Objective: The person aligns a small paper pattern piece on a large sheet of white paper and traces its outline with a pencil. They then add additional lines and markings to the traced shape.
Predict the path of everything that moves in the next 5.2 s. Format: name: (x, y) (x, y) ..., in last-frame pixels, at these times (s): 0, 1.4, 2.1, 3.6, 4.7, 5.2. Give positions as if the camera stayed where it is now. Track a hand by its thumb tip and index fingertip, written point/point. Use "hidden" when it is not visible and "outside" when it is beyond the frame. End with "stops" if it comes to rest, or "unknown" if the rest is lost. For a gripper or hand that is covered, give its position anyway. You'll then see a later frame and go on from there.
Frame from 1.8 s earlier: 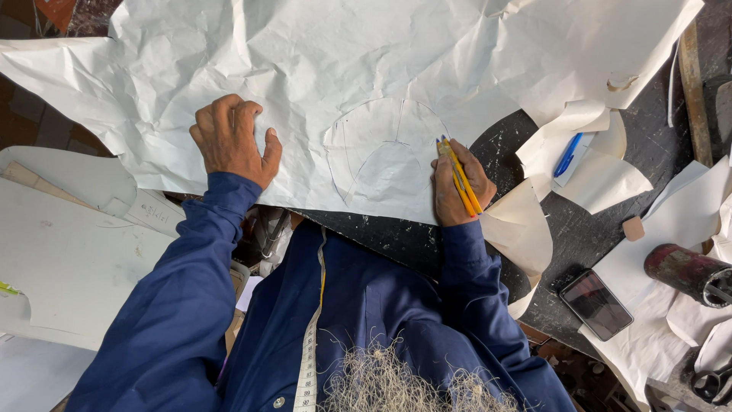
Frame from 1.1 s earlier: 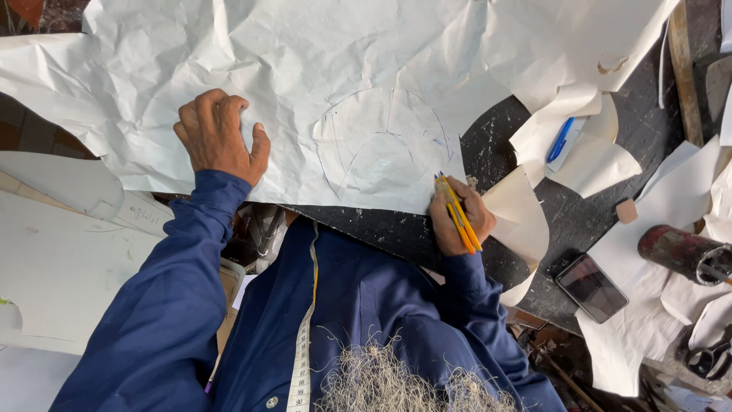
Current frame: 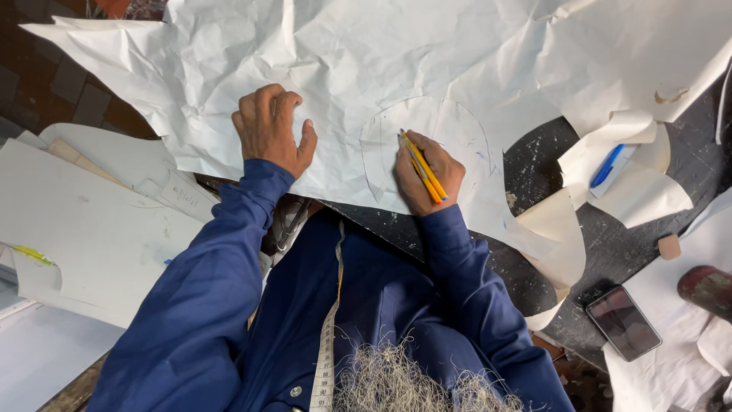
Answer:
bundle of yellow pens taped together: (422, 166) (425, 167) (404, 172) (467, 239) (500, 271) (509, 243)
left hand: (306, 126)/(297, 100) (306, 123)/(297, 99) (305, 123)/(296, 97) (336, 104)/(334, 47) (337, 156)/(336, 112) (331, 152)/(330, 113)
right hand: (403, 150)/(412, 134) (406, 145)/(412, 133) (378, 157)/(382, 139) (461, 222)/(484, 190) (502, 237)/(495, 227) (498, 214)/(507, 204)

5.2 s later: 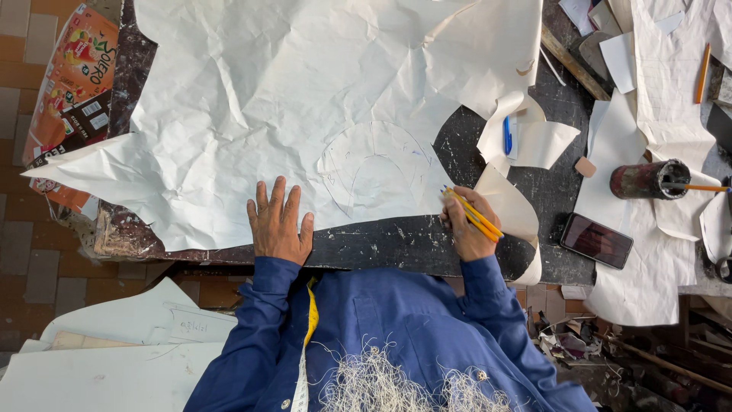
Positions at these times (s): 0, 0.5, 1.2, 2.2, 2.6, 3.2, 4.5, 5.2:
bundle of yellow pens taped together: (472, 214) (471, 218) (474, 213) (527, 217) (559, 200) (559, 179) (490, 201) (431, 205)
left hand: (310, 215)/(296, 188) (311, 208)/(296, 182) (312, 208)/(298, 182) (311, 209)/(296, 185) (311, 209)/(297, 184) (399, 198)/(387, 153) (323, 190)/(310, 167) (367, 200)/(355, 160)
right hand: (453, 198)/(455, 188) (453, 206)/(460, 189) (461, 203)/(471, 180) (512, 206)/(531, 184) (550, 194)/(568, 173) (543, 207)/(561, 184) (482, 202)/(489, 196) (416, 210)/(415, 202)

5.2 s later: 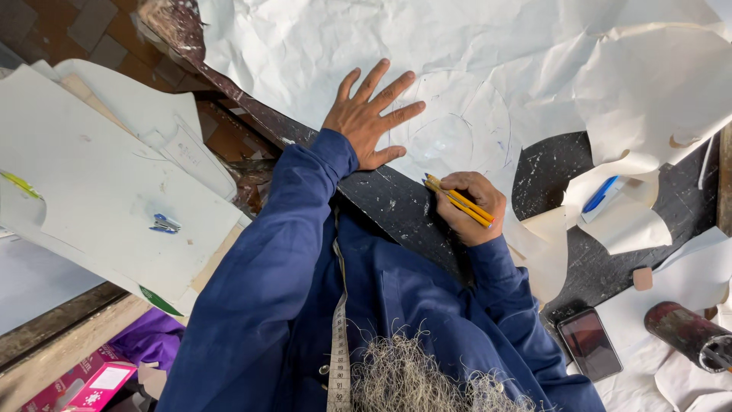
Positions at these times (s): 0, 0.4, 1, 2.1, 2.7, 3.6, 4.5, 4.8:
bundle of yellow pens taped together: (459, 200) (478, 180) (437, 134) (435, 120) (438, 120) (461, 111) (466, 108) (478, 103)
right hand: (442, 194)/(447, 185) (453, 178)/(458, 165) (417, 146)/(414, 144) (417, 132)/(417, 133) (417, 133)/(419, 133) (439, 117)/(438, 118) (444, 114)/(444, 115) (453, 106)/(453, 107)

